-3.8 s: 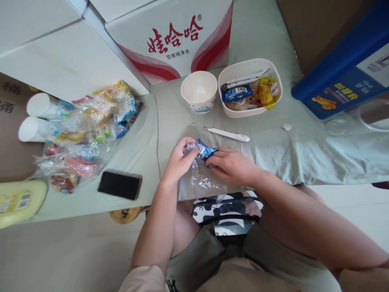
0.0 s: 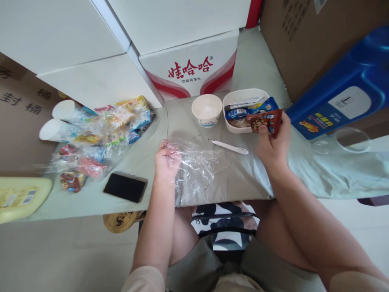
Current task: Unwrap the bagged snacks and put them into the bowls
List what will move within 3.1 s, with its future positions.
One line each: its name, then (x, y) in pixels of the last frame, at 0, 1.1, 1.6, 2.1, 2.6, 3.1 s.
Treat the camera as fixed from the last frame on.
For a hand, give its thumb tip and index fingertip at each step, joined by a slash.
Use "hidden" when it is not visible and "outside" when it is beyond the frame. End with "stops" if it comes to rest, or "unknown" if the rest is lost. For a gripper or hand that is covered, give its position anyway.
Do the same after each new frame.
blue and brown snack packets: (264, 118) (231, 116) (227, 112) stops
left hand: (173, 154)/(163, 150) (174, 156)/(165, 151) (176, 153)/(167, 148) (177, 154)/(167, 151) (183, 153)/(172, 153) (175, 154)/(164, 153)
right hand: (260, 128)/(272, 108) (231, 130)/(229, 114) (226, 129)/(222, 115) (214, 154)/(211, 138) (204, 155)/(201, 149) (201, 158)/(194, 151)

